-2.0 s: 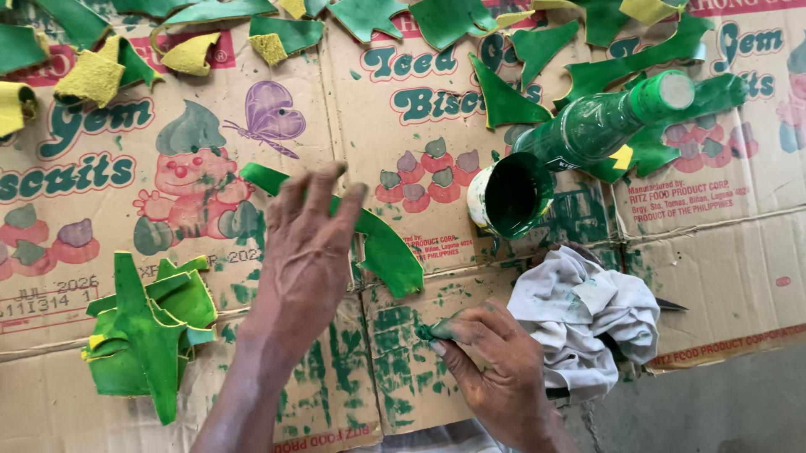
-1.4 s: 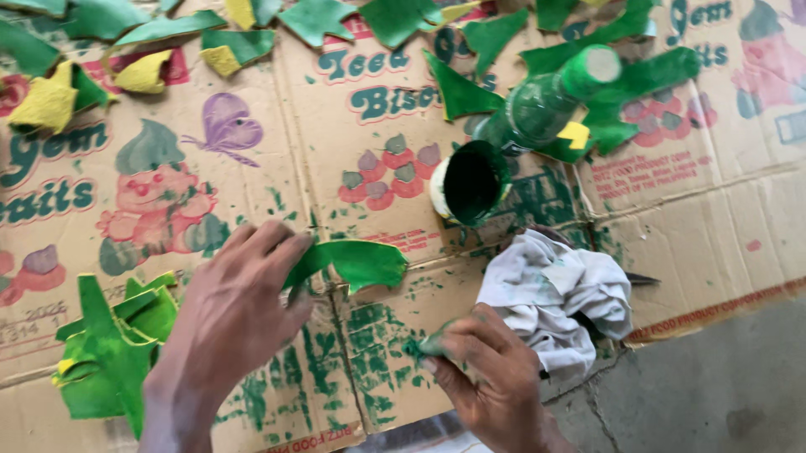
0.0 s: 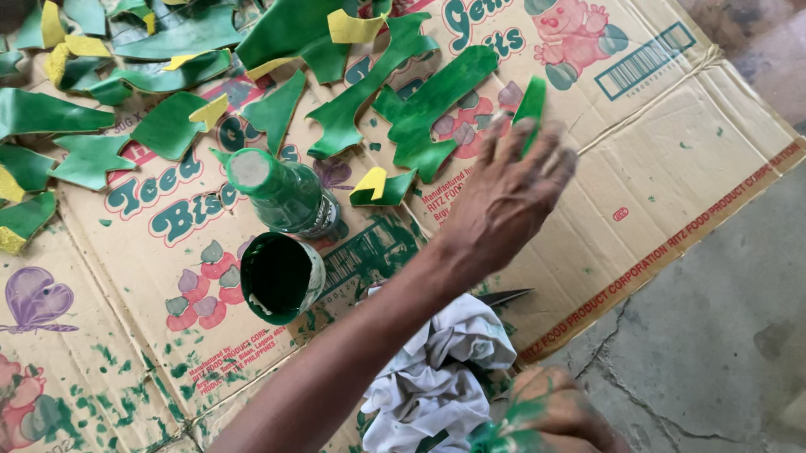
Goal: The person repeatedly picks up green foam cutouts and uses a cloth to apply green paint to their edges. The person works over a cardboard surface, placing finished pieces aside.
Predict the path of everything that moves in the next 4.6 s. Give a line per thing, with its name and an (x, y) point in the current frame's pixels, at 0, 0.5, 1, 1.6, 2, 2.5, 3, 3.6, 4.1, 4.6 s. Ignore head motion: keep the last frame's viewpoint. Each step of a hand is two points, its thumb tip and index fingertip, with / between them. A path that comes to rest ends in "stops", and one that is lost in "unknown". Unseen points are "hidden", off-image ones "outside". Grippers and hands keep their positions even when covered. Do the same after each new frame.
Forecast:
small green paint-soaked cloth wad: (489, 438) (459, 434) outside outside outside outside outside (221, 350) (248, 298) (244, 416)
long curved green foam cutout: (529, 120) (504, 154) (482, 178) (442, 186) stops
slender T-shaped green foam cutout: outside outside outside outside outside outside outside outside (220, 441) (205, 439)
stack of green and yellow foam cutouts: outside outside outside outside outside outside outside (129, 449) stops
left hand: (552, 197)/(566, 152) (480, 210)/(476, 154) (457, 269)/(467, 215) outside/(254, 405) outside outside outside outside/(166, 431) outside/(208, 414) (203, 446)/(186, 423)
right hand: outside/(509, 423) (450, 433)/(481, 417) outside/(449, 446) outside outside outside outside (243, 349)/(222, 343) (251, 295)/(247, 295) (256, 420)/(247, 412)

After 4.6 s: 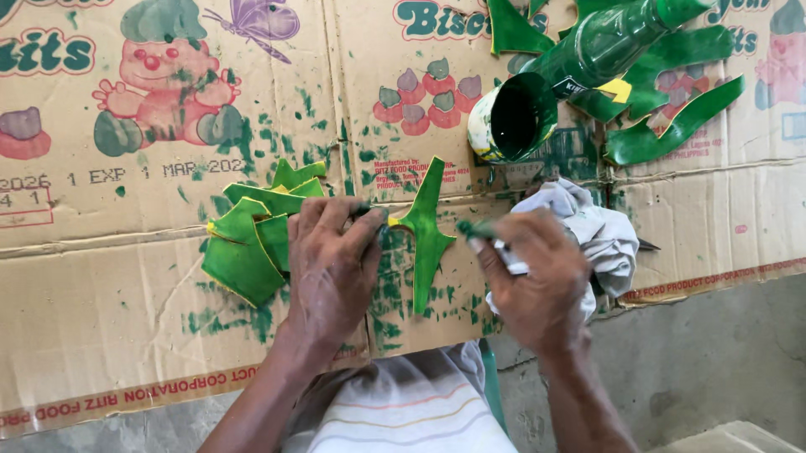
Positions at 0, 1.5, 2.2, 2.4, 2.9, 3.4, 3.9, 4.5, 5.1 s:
small green paint-soaked cloth wad: (469, 230) (400, 221) (418, 211) (417, 290) (411, 306) (477, 249) (412, 271) (439, 160) (577, 342)
slender T-shaped green foam cutout: (426, 233) (407, 237) (415, 241) (414, 239) (415, 240) (415, 238) (414, 236) (412, 241) (538, 233)
left hand: (377, 243)/(381, 211) (370, 243)/(370, 214) (376, 253)/(377, 221) (377, 246)/(374, 216) (380, 244)/(377, 218) (376, 245)/(379, 218) (376, 248)/(376, 220) (368, 255)/(371, 227) (542, 221)/(569, 199)
right hand: (477, 240)/(484, 227) (409, 222)/(409, 210) (427, 209)/(419, 195) (424, 294)/(419, 283) (412, 305)/(413, 291) (477, 257)/(486, 252) (417, 275)/(417, 265) (448, 169)/(452, 155) (576, 345)/(612, 333)

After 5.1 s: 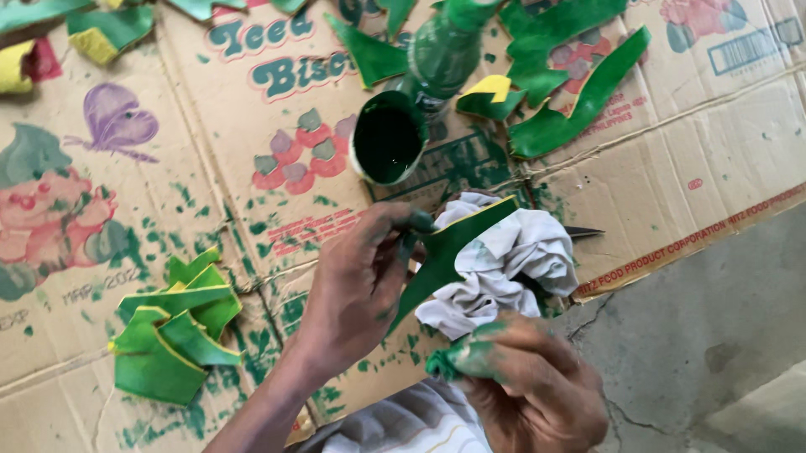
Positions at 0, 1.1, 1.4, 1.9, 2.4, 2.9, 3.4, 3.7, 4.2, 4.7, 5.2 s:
small green paint-soaked cloth wad: (442, 365) (633, 290) (633, 294) (632, 301) (579, 306) (411, 314) (290, 353) (283, 351) (300, 343) (378, 288) (378, 195)
slender T-shaped green foam cutout: (441, 252) (623, 153) (653, 151) (658, 133) (625, 129) stops
short wide notched green foam cutout: (154, 362) (154, 362) (154, 362) (154, 362) (154, 362) (154, 362) (172, 349) (174, 372) (152, 413) (301, 304) (316, 299)
left hand: (407, 248)/(421, 222) (640, 137)/(668, 94) (646, 178)/(704, 103) (669, 154)/(702, 88) (557, 257)/(598, 188) (362, 342)/(363, 288) (182, 373)/(128, 328) (188, 386)/(122, 346) (116, 407)/(87, 361) (252, 321)/(238, 271) (298, 310)/(292, 265)
right hand: (448, 366)/(469, 348) (637, 295)/(667, 282) (633, 304)/(664, 287) (627, 307)/(663, 292) (586, 308)/(614, 293) (423, 319)/(439, 296) (304, 357)/(308, 335) (300, 354)/(302, 339) (319, 346)/(321, 330) (386, 287)/(398, 274) (395, 207)/(390, 189)

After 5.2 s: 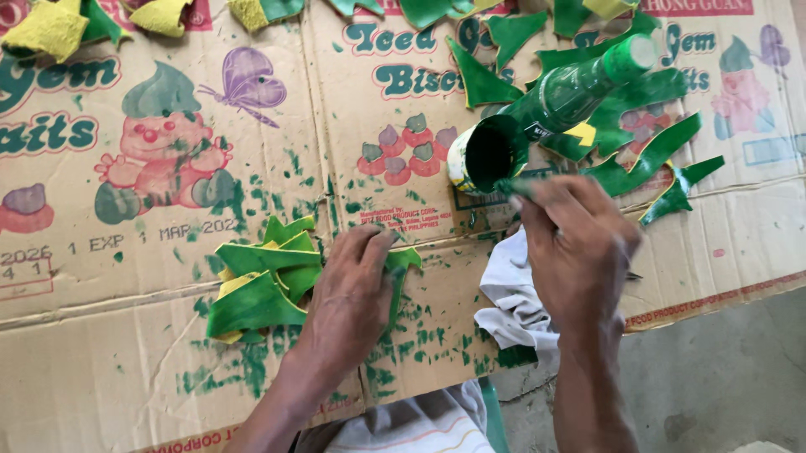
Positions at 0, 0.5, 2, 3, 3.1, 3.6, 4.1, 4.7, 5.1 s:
small green paint-soaked cloth wad: (506, 189) hidden (412, 265) (393, 242) (402, 267) (384, 293) (400, 325) (409, 273) (443, 300)
short wide notched green foam cutout: (398, 274) (397, 284) (396, 284) (388, 288) (387, 286) (385, 279) (387, 282) stops
left hand: (385, 281)/(391, 237) (371, 274)/(385, 238) (359, 318)/(378, 278) (359, 316)/(373, 282) (361, 311)/(360, 264) (358, 303)/(330, 243) (357, 303)/(356, 269) stops
right hand: (518, 203)/(524, 185) (500, 151)/(493, 152) (411, 271)/(416, 263) (400, 253)/(401, 242) (408, 281)/(407, 271) (391, 293)/(389, 282) (412, 336)/(403, 321) (417, 291)/(417, 279) (447, 312)/(448, 300)

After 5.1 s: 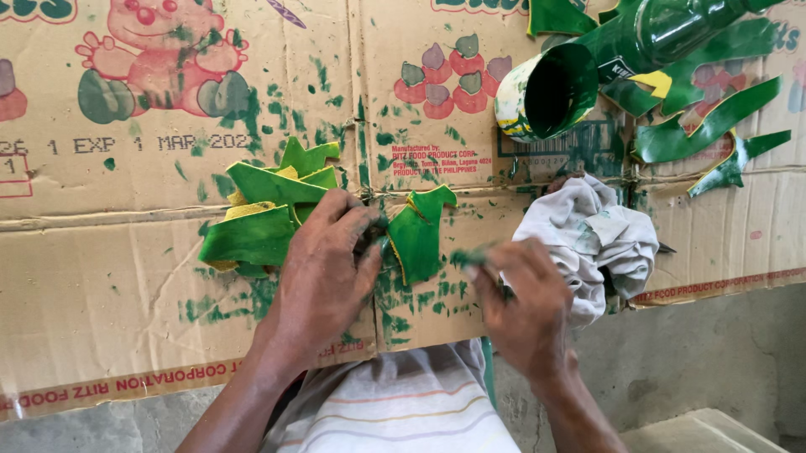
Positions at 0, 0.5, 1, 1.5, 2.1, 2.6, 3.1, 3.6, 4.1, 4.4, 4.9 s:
small green paint-soaked cloth wad: (465, 259) (429, 265) (424, 192) (443, 211) (467, 231) (484, 178) (534, 289) (674, 353) (703, 345) (703, 343) (692, 329)
short wide notched green foam cutout: (418, 235) (414, 237) (410, 242) (412, 242) (416, 242) (421, 243) (498, 244) (699, 244) (697, 243) (703, 230) (712, 230)
left hand: (378, 254)/(378, 218) (378, 251)/(374, 218) (379, 252)/(372, 220) (377, 254)/(373, 221) (372, 243)/(369, 209) (417, 298)/(396, 204) (478, 305)/(484, 205) (651, 279)/(733, 196) (663, 224)/(743, 220) (676, 214)/(746, 186) (675, 230)/(721, 202)
right hand: (467, 272)/(471, 260) (427, 270)/(426, 252) (430, 202)/(435, 187) (448, 227)/(450, 213) (470, 246)/(469, 228) (484, 185)/(491, 177) (543, 297)/(562, 286) (664, 360)/(707, 351) (693, 351)/(730, 341) (696, 347)/(730, 340) (690, 336)/(720, 330)

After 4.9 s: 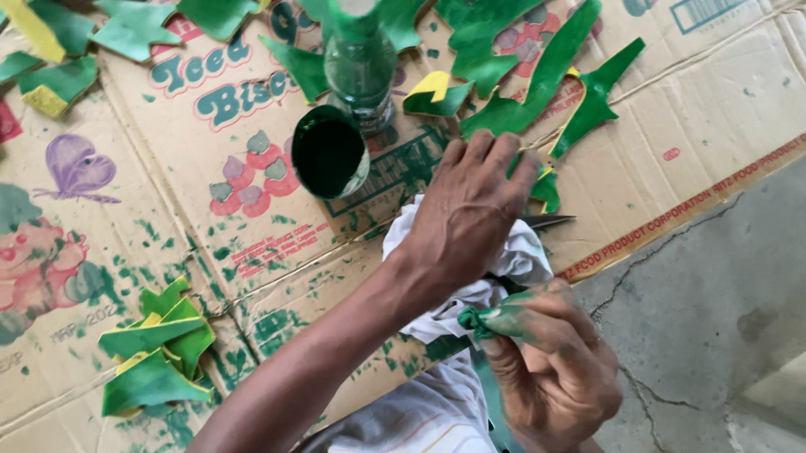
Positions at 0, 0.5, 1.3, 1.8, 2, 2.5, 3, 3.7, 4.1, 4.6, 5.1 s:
small green paint-soaked cloth wad: (475, 321) (324, 370) (242, 413) (277, 366) (313, 325) (292, 252) (294, 255) (301, 266) (305, 271) (292, 242) (298, 288)
short wide notched green foam cutout: (542, 182) (476, 197) stops
pointed triangular green foam cutout: (151, 383) (151, 383) (206, 416) (281, 302) (285, 301) (297, 312) (292, 291) stops
left hand: (504, 201)/(528, 154) (315, 331)/(318, 277) (172, 427)/(158, 406) (255, 324)/(233, 279) (257, 339)/(238, 298) (291, 349)/(251, 307) (280, 336)/(268, 305) (282, 346)/(262, 294) (286, 341)/(257, 293) (284, 349)/(245, 291) (283, 349)/(241, 292)
right hand: (481, 327)/(501, 311) (329, 373)/(347, 348) (254, 413)/(257, 393) (284, 373)/(291, 353) (323, 330)/(331, 314) (302, 254)/(303, 241) (307, 256)/(299, 244) (340, 161)/(325, 156) (312, 282)/(308, 268) (295, 245)/(297, 235) (303, 290)/(297, 281)

